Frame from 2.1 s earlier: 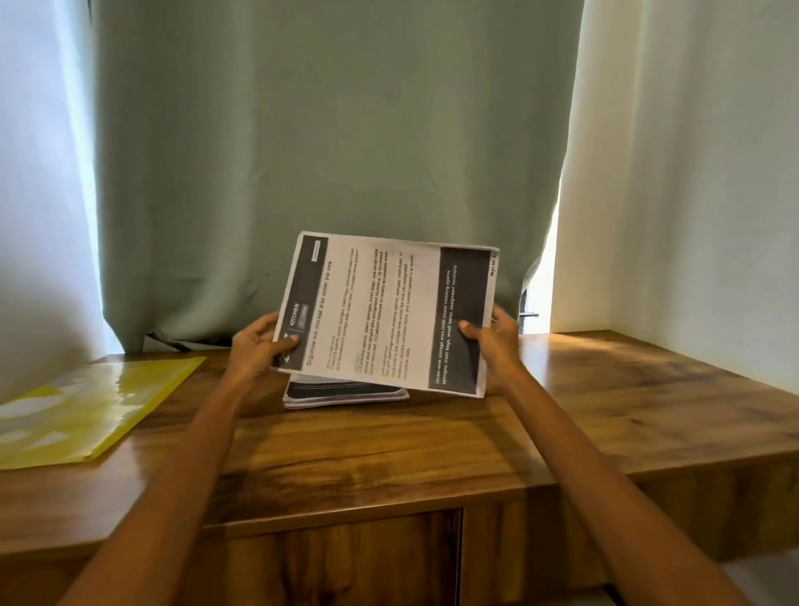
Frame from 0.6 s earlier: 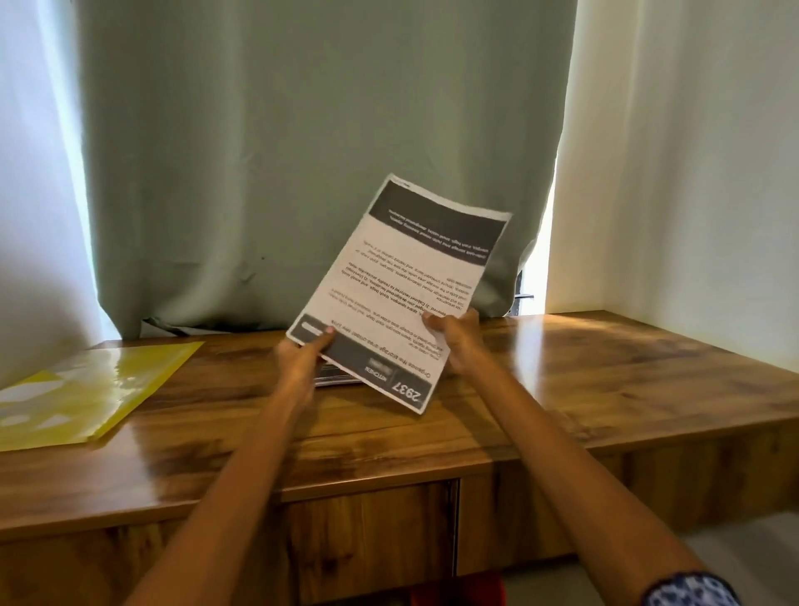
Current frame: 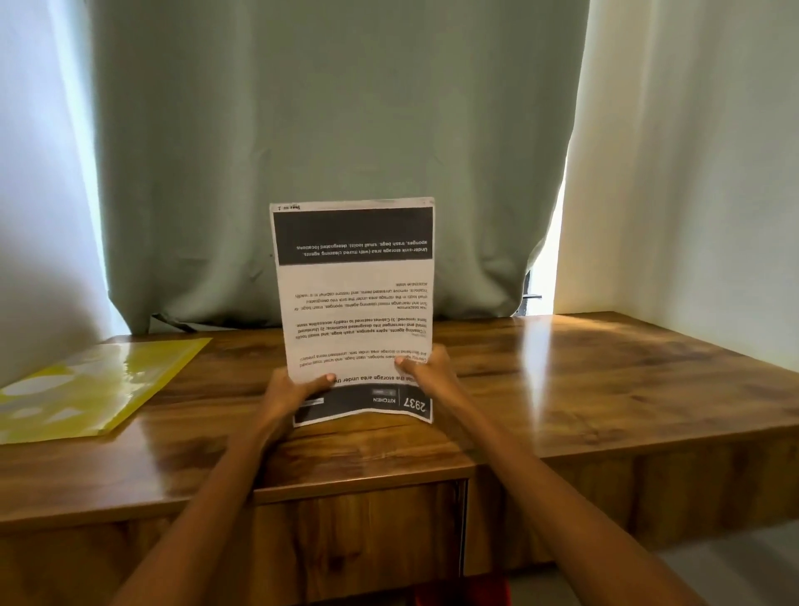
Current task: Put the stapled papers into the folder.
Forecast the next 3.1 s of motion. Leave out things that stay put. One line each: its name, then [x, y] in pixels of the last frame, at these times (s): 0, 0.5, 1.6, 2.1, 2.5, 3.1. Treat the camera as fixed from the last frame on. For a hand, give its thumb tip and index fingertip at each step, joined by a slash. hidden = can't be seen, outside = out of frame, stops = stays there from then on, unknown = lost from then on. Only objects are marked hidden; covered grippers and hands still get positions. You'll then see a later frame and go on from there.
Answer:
printed paper bundle marked 2937: [357, 310] [438, 306] [402, 392] [402, 390] [399, 395] [383, 369]
left hand: [332, 380]/[325, 364] [393, 345]/[393, 344] [334, 312]/[334, 311] [329, 318]/[333, 328] [331, 331]/[331, 341] [308, 322]/[310, 333]
right hand: [397, 359]/[398, 350] [418, 343]/[426, 338] [429, 338]/[432, 334] [437, 349]/[439, 349] [443, 353]/[443, 351] [439, 361]/[444, 353]

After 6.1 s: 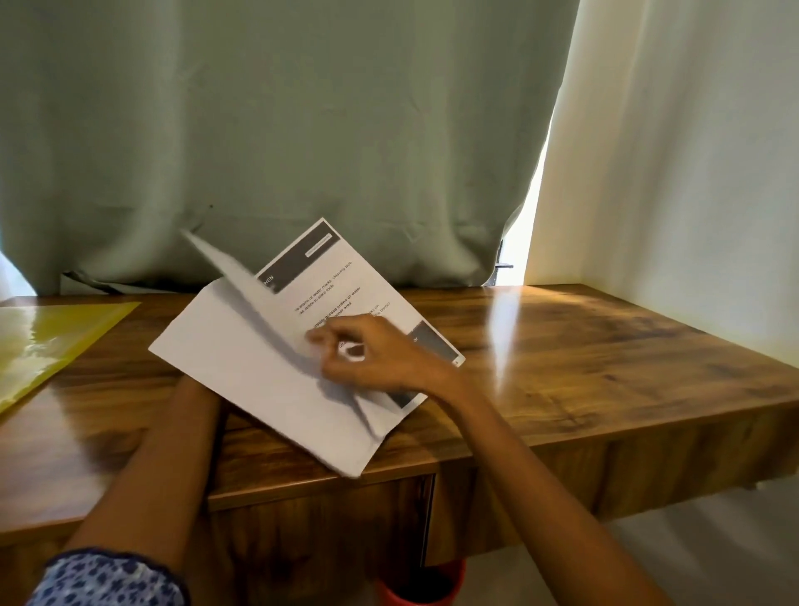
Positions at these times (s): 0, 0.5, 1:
right hand: [319, 367]/[323, 368] [348, 325]/[344, 312] [407, 330]/[414, 319]

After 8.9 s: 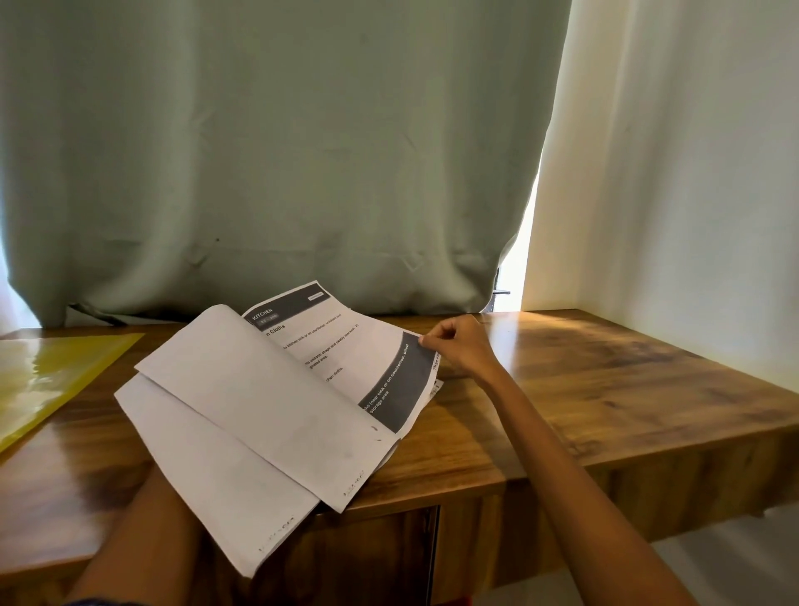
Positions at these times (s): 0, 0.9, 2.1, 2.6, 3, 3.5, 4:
printed paper bundle marked 2937: [300, 394] [292, 400] [291, 399] [301, 391] [311, 384] [323, 375] [346, 288]
right hand: [420, 337]/[424, 347] [359, 346]/[352, 352] [425, 359]/[422, 360] [426, 351]/[417, 368] [425, 353]/[416, 373] [402, 326]/[402, 329] [403, 258]/[410, 248]

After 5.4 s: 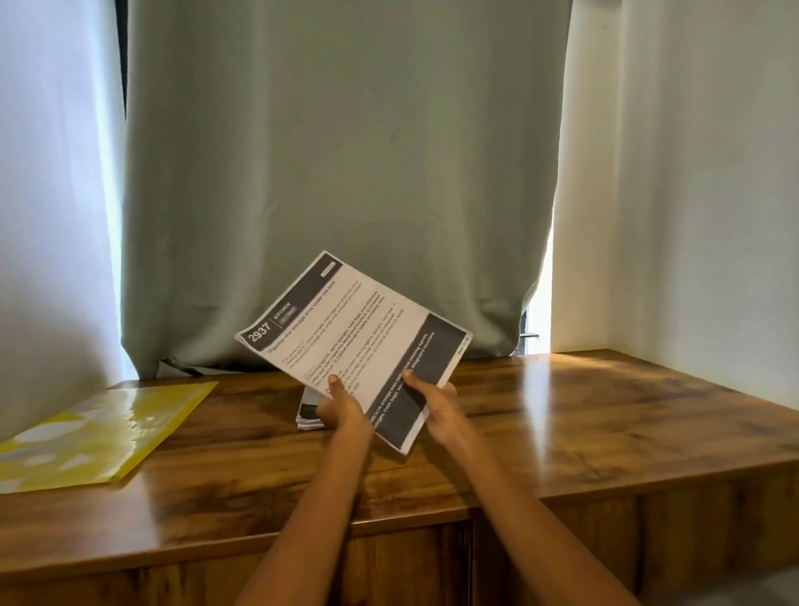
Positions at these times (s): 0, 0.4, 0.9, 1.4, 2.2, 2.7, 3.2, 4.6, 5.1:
printed paper bundle marked 2937: [360, 344] [380, 364] [367, 354] [362, 362] [297, 323] [313, 321] [287, 315] [296, 335] [294, 339]
blue and silver stapler: hidden hidden hidden hidden [362, 392] [355, 392] [345, 380] [336, 390] [337, 389]
left hand: [339, 378]/[342, 384] [295, 376]/[276, 361] [303, 363]/[297, 351] [304, 390]/[298, 383] [292, 370]/[287, 377] [311, 362]/[307, 365] [294, 359]/[297, 360] [304, 367]/[310, 373] [304, 368]/[309, 376]
right hand: [401, 377]/[407, 372] [442, 375]/[450, 365] [438, 352]/[447, 341] [430, 377]/[442, 367] [428, 387]/[429, 377] [358, 396]/[363, 386] [353, 388]/[346, 387] [343, 393]/[348, 384] [342, 393]/[350, 385]

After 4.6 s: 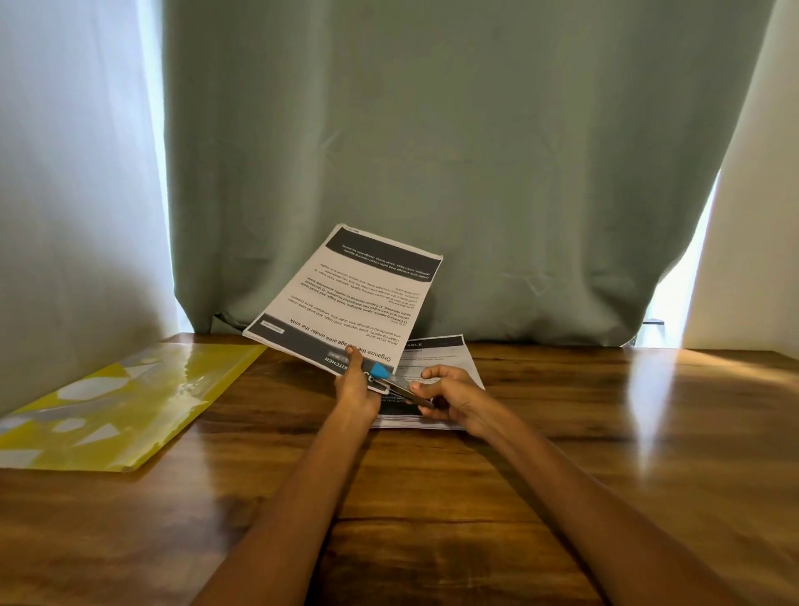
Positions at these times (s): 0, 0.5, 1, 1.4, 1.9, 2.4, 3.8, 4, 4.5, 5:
printed paper bundle marked 2937: [352, 305] [350, 309] [360, 364] [362, 362] [362, 363] [367, 364] [379, 364] [386, 359] [412, 310] [418, 341]
blue and silver stapler: [399, 385] [401, 384] [419, 380] [421, 383] [420, 385] [430, 400] [587, 406] stops
left hand: [360, 346]/[367, 353] [360, 348]/[366, 356] [401, 361]/[391, 367] [403, 370]/[395, 372] [400, 373]/[393, 373] [403, 379]/[403, 379] [401, 377]/[395, 372] [404, 355]/[409, 359] [434, 340]/[423, 324] [365, 306]/[371, 309]
right hand: [408, 387]/[414, 375] [406, 387]/[417, 376] [429, 387]/[434, 376] [430, 386]/[434, 377] [429, 387]/[431, 374] [404, 375]/[409, 391] [496, 369]/[504, 334] [445, 383]/[437, 343] [410, 360]/[405, 340] [462, 332]/[486, 300]

